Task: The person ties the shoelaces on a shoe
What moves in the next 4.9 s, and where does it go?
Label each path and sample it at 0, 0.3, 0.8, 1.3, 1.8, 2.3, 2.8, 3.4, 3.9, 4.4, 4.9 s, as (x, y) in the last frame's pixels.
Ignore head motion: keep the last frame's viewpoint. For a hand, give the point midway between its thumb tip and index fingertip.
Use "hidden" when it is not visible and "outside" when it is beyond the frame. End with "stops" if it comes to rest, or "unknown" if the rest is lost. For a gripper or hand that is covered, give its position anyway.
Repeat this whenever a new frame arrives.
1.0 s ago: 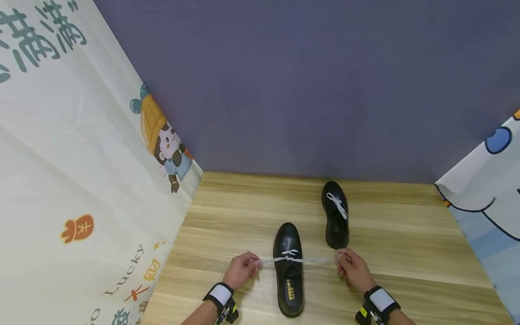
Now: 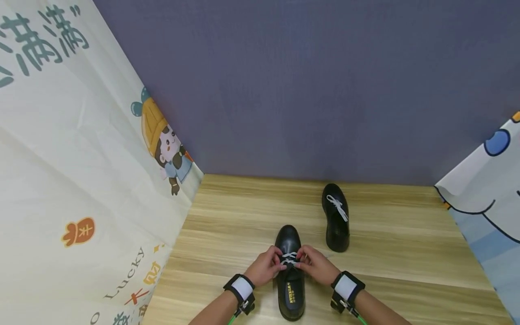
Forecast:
left hand: (287, 263) (287, 263) (289, 265) (286, 269) (278, 271) (275, 253) (282, 245) (285, 249) (287, 250) (293, 251) (290, 247)
right hand: (299, 263) (294, 262) (297, 268) (301, 271) (306, 275) (305, 261) (299, 247) (295, 246) stops

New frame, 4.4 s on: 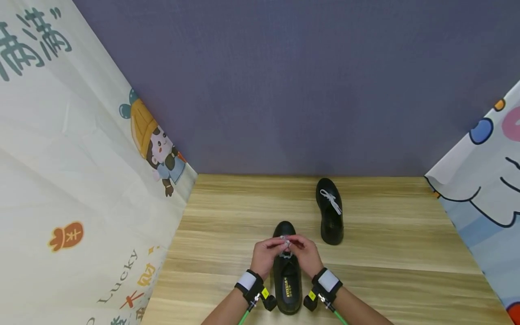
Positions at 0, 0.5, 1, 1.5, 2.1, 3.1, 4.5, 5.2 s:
white shoelace: (287, 247) (285, 247) (287, 247) (286, 248) (287, 249) (277, 261) stops
left hand: (290, 245) (287, 241) (286, 242) (287, 243) (288, 247) (279, 261) (275, 265) (274, 264)
right hand: (289, 241) (290, 243) (290, 246) (291, 248) (291, 249) (281, 264) (285, 269) (284, 269)

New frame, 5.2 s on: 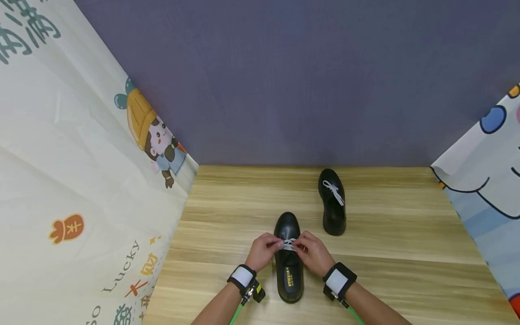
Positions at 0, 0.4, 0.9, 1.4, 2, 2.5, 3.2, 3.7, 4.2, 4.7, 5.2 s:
right hand: (295, 249) (294, 250) (296, 250) (292, 249) (293, 247) (299, 249) (290, 249) (290, 237) (295, 254) (296, 251) (300, 250)

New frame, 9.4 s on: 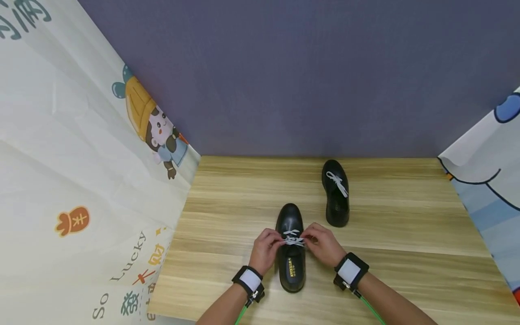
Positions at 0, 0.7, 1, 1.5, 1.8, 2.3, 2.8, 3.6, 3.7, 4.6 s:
right hand: (305, 241) (304, 242) (305, 242) (305, 241) (307, 238) (307, 238) (307, 239) (308, 252) (310, 253) (314, 247)

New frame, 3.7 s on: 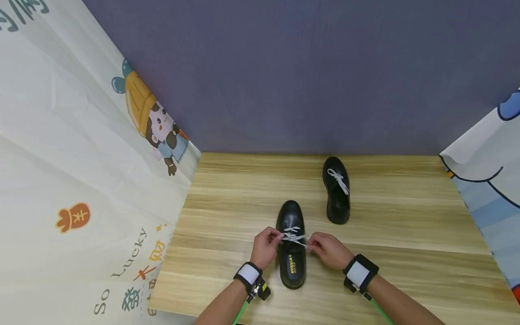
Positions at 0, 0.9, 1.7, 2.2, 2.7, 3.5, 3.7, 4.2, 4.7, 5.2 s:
left hand: (284, 237) (290, 239) (290, 240) (289, 240) (288, 240) (276, 241) (274, 241) (283, 237) stops
right hand: (311, 250) (315, 245) (285, 238) (305, 237) (306, 241) (313, 242) (314, 242) (305, 246) (305, 247) (313, 248)

